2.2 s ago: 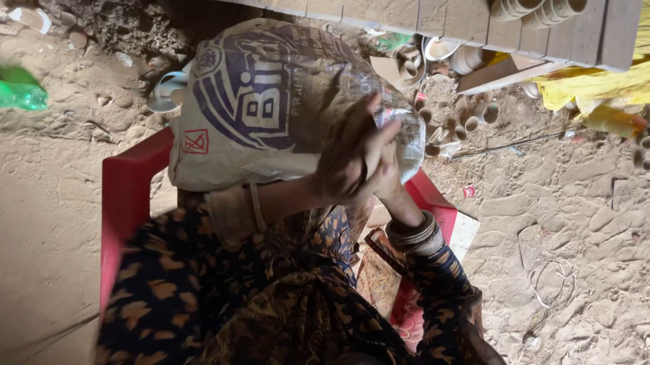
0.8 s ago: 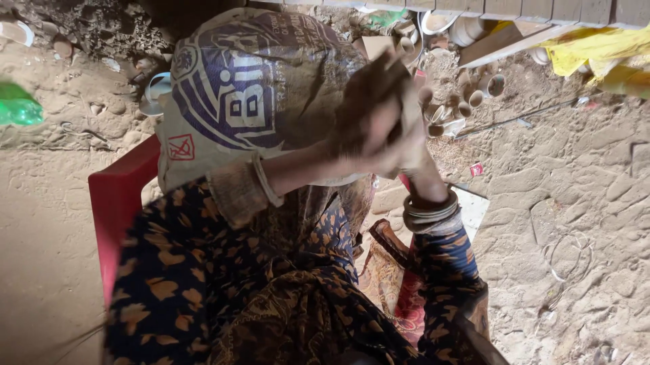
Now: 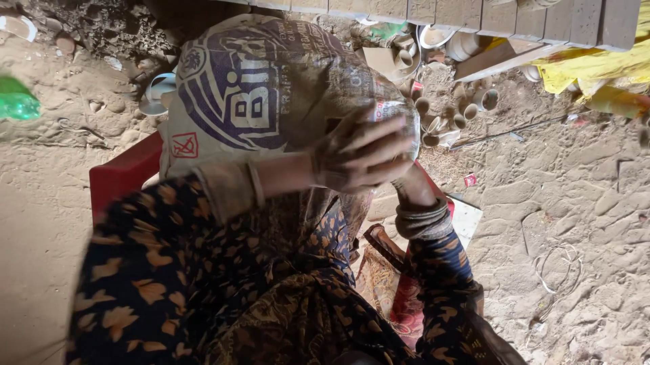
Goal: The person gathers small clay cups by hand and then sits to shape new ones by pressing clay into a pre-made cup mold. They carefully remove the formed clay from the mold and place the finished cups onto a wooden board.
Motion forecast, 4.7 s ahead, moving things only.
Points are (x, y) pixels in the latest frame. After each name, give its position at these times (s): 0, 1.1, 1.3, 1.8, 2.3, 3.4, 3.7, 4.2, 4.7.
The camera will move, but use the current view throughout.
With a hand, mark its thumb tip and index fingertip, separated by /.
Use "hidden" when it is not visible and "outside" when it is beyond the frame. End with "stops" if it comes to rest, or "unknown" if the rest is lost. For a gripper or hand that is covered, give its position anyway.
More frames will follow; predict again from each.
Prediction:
small clay cup: hidden (351, 145) (357, 145) (374, 144) (362, 155) (380, 116) (395, 134) (409, 116) (387, 138)
beige piece of sandpaper: hidden (327, 153) (336, 137) (361, 93) (346, 126) (369, 149) (374, 162) (390, 116) (368, 163)
left hand: (408, 161)/(413, 137) (356, 102)/(375, 112) (390, 128)/(397, 108) (375, 96)/(385, 101) (347, 83)/(360, 87) (392, 160)/(389, 144) (391, 152)/(391, 135) (398, 152)/(397, 152) (367, 149)/(363, 142)
right hand: (359, 127)/(362, 107) (344, 138)/(347, 120) (350, 142)/(349, 128) (356, 145)/(359, 125) (356, 146)/(350, 142) (380, 124)/(374, 115) (391, 128)/(401, 114) (423, 130)/(407, 113) (372, 133)/(381, 115)

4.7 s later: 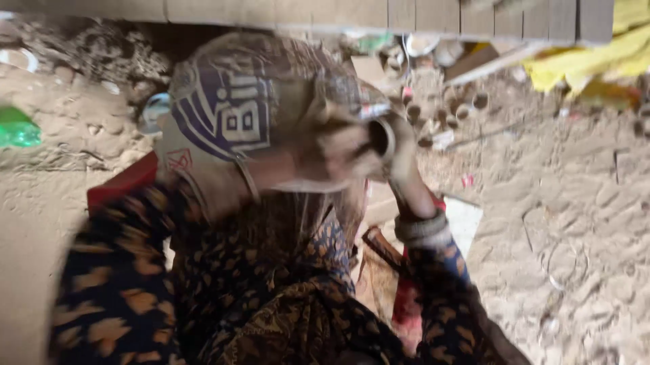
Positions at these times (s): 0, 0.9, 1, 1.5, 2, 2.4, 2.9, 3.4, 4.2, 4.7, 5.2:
small clay cup: (384, 138) (384, 151) (378, 127) (402, 131) (414, 92) (404, 140) (407, 141) (402, 155) (387, 143) (397, 146) (392, 140)
beige piece of sandpaper: (366, 162) (371, 176) (346, 157) (358, 145) (283, 91) (284, 102) (339, 133) (380, 168) (353, 127) (349, 127) (352, 121)
left hand: (364, 149)/(360, 142) (377, 130)/(383, 128) (369, 123)/(375, 119) (346, 126)/(354, 118) (290, 96)/(315, 81) (265, 90)/(281, 78) (338, 133)/(346, 99) (385, 173)/(410, 157) (347, 144)/(356, 137) (373, 173)/(392, 162) (379, 163)/(387, 151)
right hand: (369, 134)/(377, 116) (409, 130)/(389, 118) (402, 110)/(375, 114) (426, 119)/(405, 106) (383, 110)/(395, 84) (421, 123)/(393, 111) (439, 117)/(392, 121) (400, 153)/(402, 127) (430, 121)/(397, 111) (423, 129)/(389, 121) (390, 131)/(393, 122)

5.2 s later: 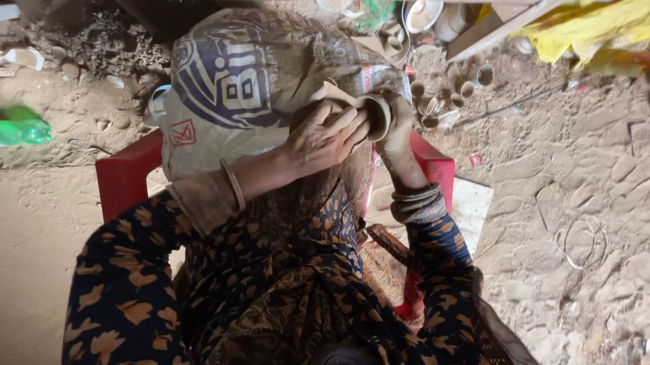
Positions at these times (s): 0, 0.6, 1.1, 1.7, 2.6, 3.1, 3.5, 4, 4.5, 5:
small clay cup: (377, 117) (381, 118) (374, 128) (385, 127) (377, 128) (372, 130) (370, 126) (369, 130) (399, 132) (385, 110)
beige piece of sandpaper: (333, 99) (326, 122) (327, 122) (343, 126) (327, 123) (322, 122) (320, 121) (319, 121) (307, 113) (305, 104)
left hand: (364, 140)/(370, 127) (335, 125)/(340, 109) (368, 153)/(375, 141) (378, 155)/(387, 141) (366, 149)/(381, 147) (354, 150)/(374, 150) (359, 146)/(375, 144) (354, 142)/(371, 142) (297, 126)/(328, 104) (305, 119)/(321, 89)
right hand: (373, 107)/(377, 98) (398, 99)/(384, 92) (374, 111)/(367, 104) (388, 107)/(372, 104) (362, 127)/(363, 119) (358, 127)/(364, 111) (378, 108)/(370, 105) (369, 116)/(369, 107) (410, 133)/(371, 121) (416, 94)/(369, 96)

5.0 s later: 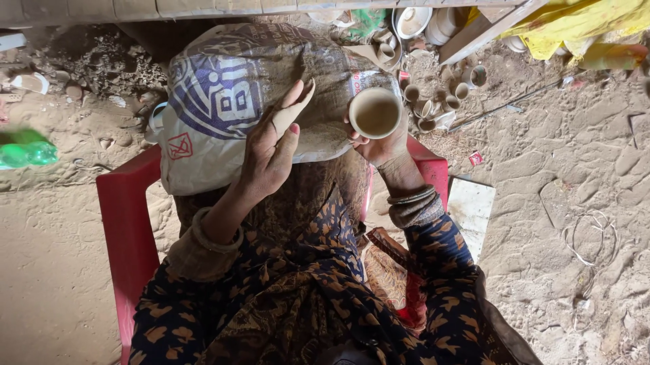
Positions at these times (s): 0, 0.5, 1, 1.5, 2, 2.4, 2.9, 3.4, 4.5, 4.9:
small clay cup: (375, 113) (361, 139) (356, 140) (352, 141) (361, 131) (357, 140) (341, 143) (327, 157) (349, 52) (338, 108)
beige piece of sandpaper: (292, 109) (336, 125) (329, 113) (325, 108) (322, 115) (341, 152) (336, 115) (331, 110) (232, 68) (250, 82)
left hand: (293, 125)/(307, 95) (348, 139)/(352, 102) (357, 141)/(366, 108) (333, 118)/(339, 82) (311, 140)/(320, 101) (355, 171)/(360, 125) (329, 109)/(348, 89) (322, 92)/(340, 79) (265, 56)/(278, 35) (217, 56)/(233, 30)
right hand: (404, 95)/(358, 100) (375, 109)/(350, 104) (354, 123)/(359, 102) (366, 121)/(357, 108) (378, 131)/(354, 107) (357, 120)/(345, 113) (347, 126)/(342, 117) (334, 138)/(327, 134) (339, 60)/(338, 40) (345, 96)/(337, 76)

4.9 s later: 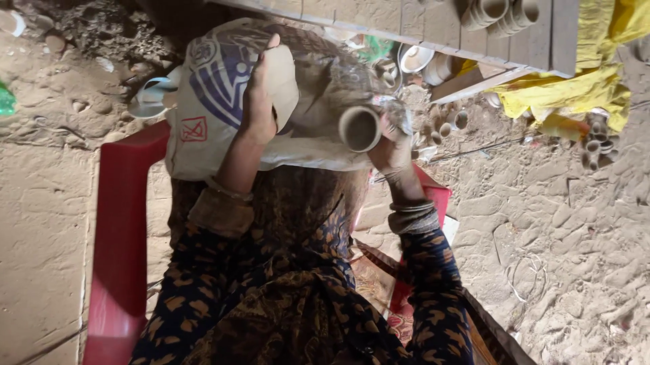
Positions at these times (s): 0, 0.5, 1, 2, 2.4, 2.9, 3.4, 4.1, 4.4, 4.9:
small clay cup: (362, 129) (384, 128) (375, 125) (365, 142) (353, 139) (345, 145) (356, 133) (371, 139) (382, 126) (374, 139)
beige piece of sandpaper: (281, 85) (306, 98) (321, 104) (322, 123) (318, 115) (311, 122) (344, 148) (329, 115) (357, 126) (358, 156)
left hand: (260, 54)/(277, 34) (290, 72)/(305, 51) (306, 83)/(324, 61) (355, 165)/(367, 154) (345, 162)/(358, 159) (343, 160)/(351, 156) (349, 146)/(351, 141) (361, 163)/(375, 152) (369, 154)/(373, 157) (363, 142)/(369, 136)
right hand: (372, 120)/(367, 100) (409, 109)/(371, 103) (399, 117)/(377, 104) (381, 122)/(364, 116) (352, 125)/(356, 118) (358, 124)/(354, 118) (352, 118)/(360, 112) (384, 121)/(371, 115) (400, 121)/(379, 109) (385, 121)/(378, 110)

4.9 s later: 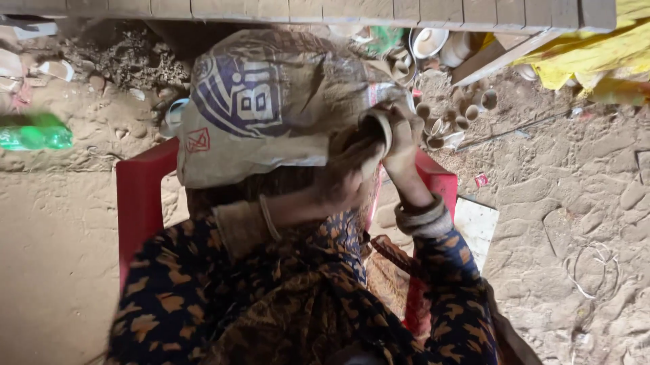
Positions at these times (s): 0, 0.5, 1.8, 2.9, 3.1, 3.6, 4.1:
small clay cup: (377, 132) (389, 117) (386, 125) (383, 130) (381, 126) (367, 105) (370, 120)
beige piece of sandpaper: (363, 152) (373, 126) (380, 135) (355, 128) (353, 121) (322, 98) (316, 109)
left hand: (366, 137)/(372, 130) (378, 147)/(387, 141) (387, 147)/(394, 144) (369, 123)/(368, 130) (382, 163)/(391, 151) (302, 95)/(322, 86) (296, 105)/(328, 89)
right hand: (385, 111)/(378, 101) (390, 108)/(384, 98) (399, 114)/(386, 107) (395, 106)/(380, 102) (400, 103)/(374, 104) (379, 98)/(397, 76) (358, 134)/(363, 113)

